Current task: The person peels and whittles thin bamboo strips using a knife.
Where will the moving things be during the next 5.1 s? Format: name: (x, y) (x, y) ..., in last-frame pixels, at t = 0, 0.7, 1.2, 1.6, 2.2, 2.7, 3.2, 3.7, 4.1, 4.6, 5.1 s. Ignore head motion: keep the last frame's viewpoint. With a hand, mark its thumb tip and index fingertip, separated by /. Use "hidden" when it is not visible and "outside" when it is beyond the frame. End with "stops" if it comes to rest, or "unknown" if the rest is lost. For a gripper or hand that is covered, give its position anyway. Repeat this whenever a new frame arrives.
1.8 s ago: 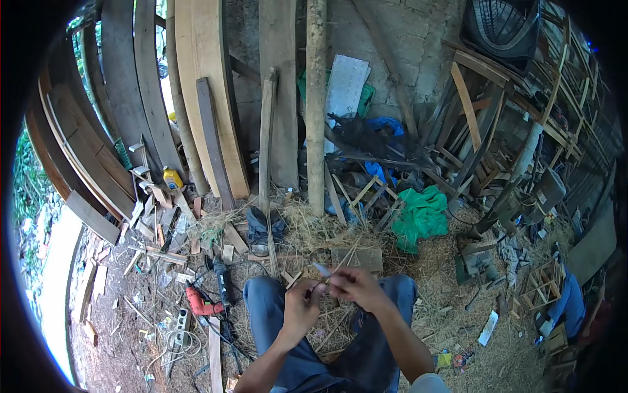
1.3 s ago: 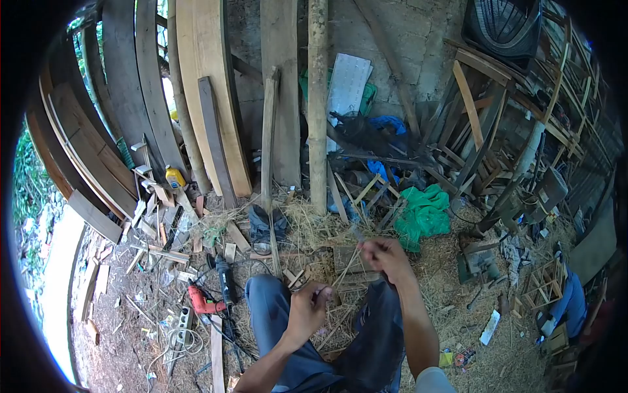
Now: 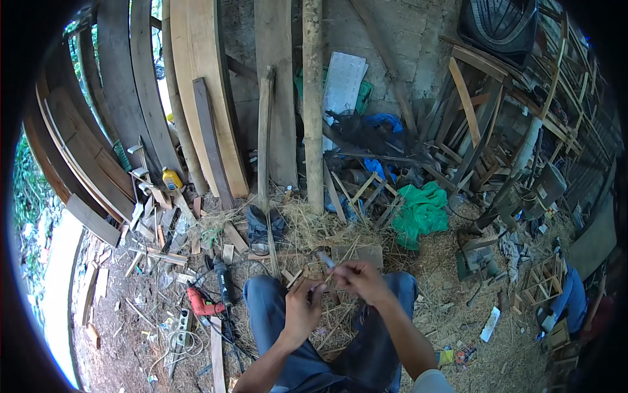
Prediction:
knife with dark handle: (338, 270) (364, 253) (395, 232) (353, 272) (338, 288) (386, 241) (346, 278) (371, 247) (339, 258) (367, 246) (378, 217)
thin bamboo strip: (337, 267) (342, 271) (337, 272) (336, 262) (344, 270) (340, 275) (345, 270) (325, 257) (304, 231) (315, 238) (339, 247)
left hand: (322, 286)/(321, 284) (325, 294)/(325, 292) (318, 297)/(317, 296) (320, 287)/(319, 286) (329, 292)/(331, 296) (320, 301)/(321, 301) (329, 294)/(328, 293) (316, 279)/(319, 283) (310, 240)/(311, 240) (280, 227)/(283, 230) (312, 277)/(314, 274)
right hand: (338, 269)/(332, 271) (365, 250)/(357, 254) (387, 235)/(381, 241) (354, 264)/(345, 266) (341, 281)/(336, 284) (385, 237)/(378, 240) (346, 273)/(339, 277) (372, 244)/(364, 249) (328, 262)/(326, 257) (355, 253)/(357, 249) (369, 221)/(372, 206)

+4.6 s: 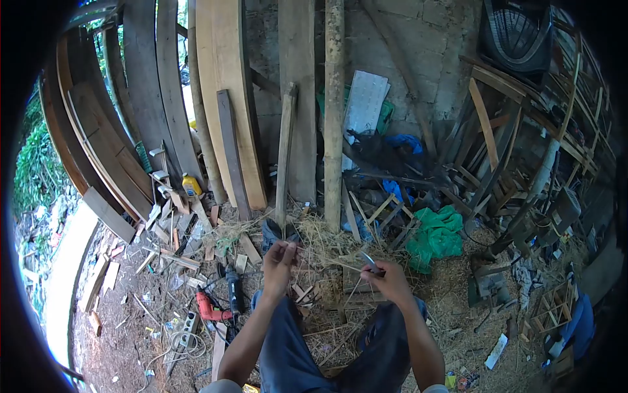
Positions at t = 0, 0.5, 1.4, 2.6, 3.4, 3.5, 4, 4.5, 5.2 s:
knife with dark handle: (376, 269) (388, 242) (359, 275) (356, 273) (342, 277) (342, 278) (386, 264) (353, 277) (351, 275)
thin bamboo strip: (326, 257) (348, 268) (362, 260) (363, 259) (345, 264) (347, 264) (360, 272) (359, 257) (355, 263)
left hand: (292, 244)/(294, 248) (319, 295)/(322, 292) (338, 296)/(340, 296) (343, 284)/(343, 289) (334, 278)/(337, 284) (335, 279)/(337, 285) (336, 293)/(338, 301) (343, 280)/(344, 282) (339, 284)/(339, 289)
right hand: (364, 275)/(366, 271) (379, 245)/(383, 230) (359, 270)/(352, 276) (355, 269)/(352, 272) (341, 275)/(336, 274) (342, 276)/(337, 276) (385, 252)/(380, 257) (353, 275)/(346, 272) (349, 273)/(347, 277)

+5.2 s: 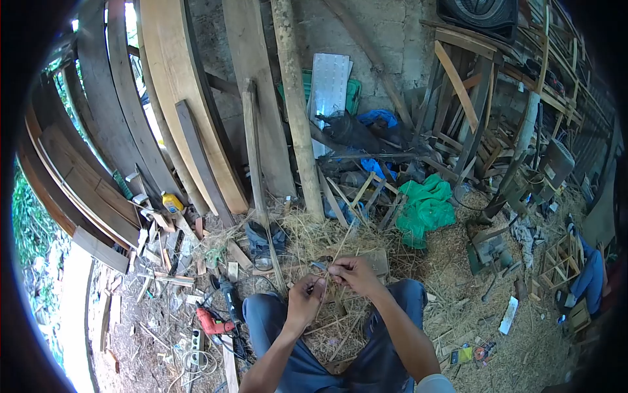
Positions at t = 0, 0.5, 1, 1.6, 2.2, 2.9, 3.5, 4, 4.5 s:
knife with dark handle: (334, 270) (336, 270) (355, 255) (344, 268) (377, 247) (342, 276) (365, 252) (341, 277) (341, 273)
thin bamboo strip: (336, 256) (339, 251) (342, 256) (345, 252) (335, 261) (343, 257) (345, 266) (344, 261) (344, 259)
left hand: (322, 281)/(324, 286) (318, 281)/(321, 284) (321, 281)/(323, 283) (325, 279)/(327, 282) (310, 291)/(313, 295) (331, 279)/(332, 281) (331, 288)/(330, 288) (327, 284)/(330, 288) (327, 283)/(331, 287)
right hand: (331, 268)/(330, 272) (335, 267)/(332, 271) (350, 253)/(349, 263) (340, 266)/(342, 277) (377, 235)/(371, 241) (341, 271)/(338, 270) (363, 245)/(358, 247) (342, 265)/(332, 268) (339, 270)/(330, 270)

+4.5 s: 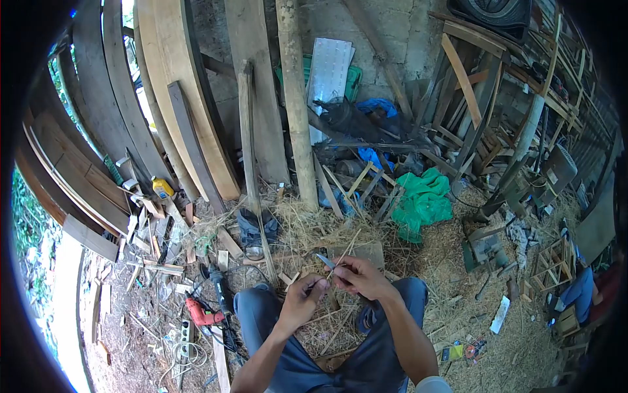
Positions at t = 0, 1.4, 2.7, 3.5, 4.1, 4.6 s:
knife with dark handle: (339, 271) (344, 269) (347, 263) (343, 268) (358, 251) (347, 255)
thin bamboo strip: (342, 256) (341, 264) (333, 278) (334, 276) (317, 250) (344, 245)
left hand: (325, 281)/(328, 286) (321, 292)/(323, 292) (318, 301)/(322, 307) (319, 303)/(322, 308) (309, 264)/(315, 267) (324, 271)/(328, 274)
right hand: (337, 268)/(327, 268) (343, 264)/(337, 270) (344, 259)/(337, 265) (343, 264)/(335, 270) (347, 254)/(349, 255) (345, 249)/(337, 245)

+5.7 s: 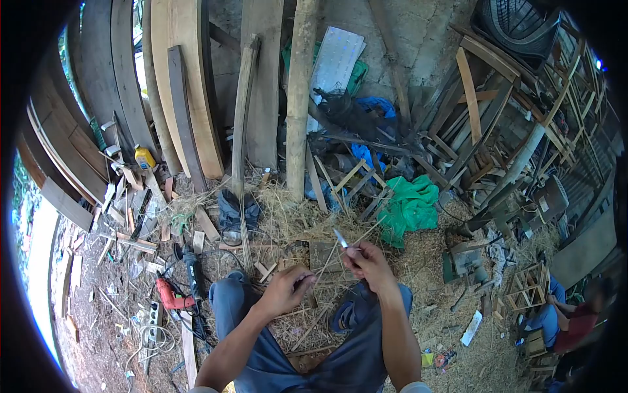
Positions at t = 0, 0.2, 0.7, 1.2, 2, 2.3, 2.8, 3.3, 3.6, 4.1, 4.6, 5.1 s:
knife with dark handle: (350, 253) (327, 268) (368, 247) (323, 264) (353, 250) (318, 263) (376, 242) (322, 259) (360, 245) (342, 246) (331, 250) (349, 259)
thin bamboo strip: (348, 248) (346, 248) (337, 260) (341, 248) (315, 228) (334, 236) (332, 246) (335, 240) (342, 250) (305, 220) (290, 215) (304, 220)
left hand: (313, 281)/(311, 279) (313, 279)/(312, 275) (301, 282)/(301, 280) (309, 275)/(308, 273) (291, 263)/(291, 266) (303, 267)/(304, 270) (295, 271)/(295, 272) (305, 266)/(304, 272) (305, 274)/(305, 278) (306, 236)/(307, 237) (310, 239)/(309, 239) (306, 221)/(303, 221)
right hand: (348, 249)/(345, 250) (326, 265)/(326, 266) (368, 240)/(364, 245) (323, 261)/(321, 263) (353, 246)/(347, 247) (318, 261)/(312, 260) (375, 231)/(367, 229) (322, 256)/(315, 254) (360, 238)/(353, 241) (342, 236)/(336, 242) (319, 253)/(323, 255) (344, 248)/(340, 250)

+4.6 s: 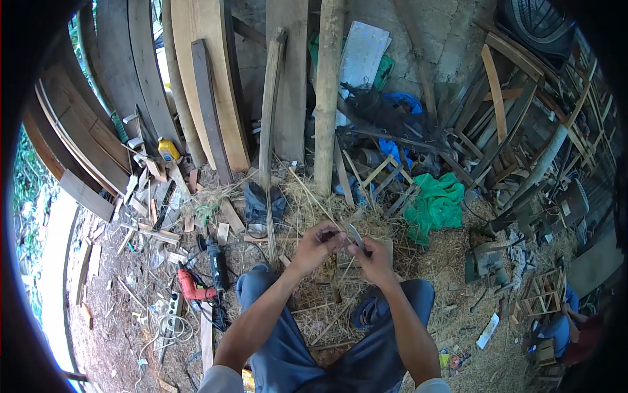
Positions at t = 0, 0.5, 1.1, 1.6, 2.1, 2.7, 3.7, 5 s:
knife with dark handle: (362, 246) (378, 255) (360, 247) (353, 253) (355, 260) (352, 261) (349, 251) (352, 249)
thin bamboo strip: (323, 209) (336, 214) (345, 221) (349, 223) (352, 228) (348, 229) (345, 228) (351, 229)
left hand: (342, 234)/(342, 233) (338, 215)/(335, 216) (348, 226)/(345, 224) (351, 228)/(348, 228) (354, 229)/(351, 226) (347, 229)/(344, 229) (342, 226)/(338, 227) (353, 232)/(350, 231)
right hand: (351, 247)/(354, 250) (373, 243)/(369, 246) (359, 254)/(362, 255) (355, 259)/(358, 258) (356, 270)/(358, 267) (351, 269)/(354, 264) (347, 259)/(351, 258) (351, 262)/(355, 256)

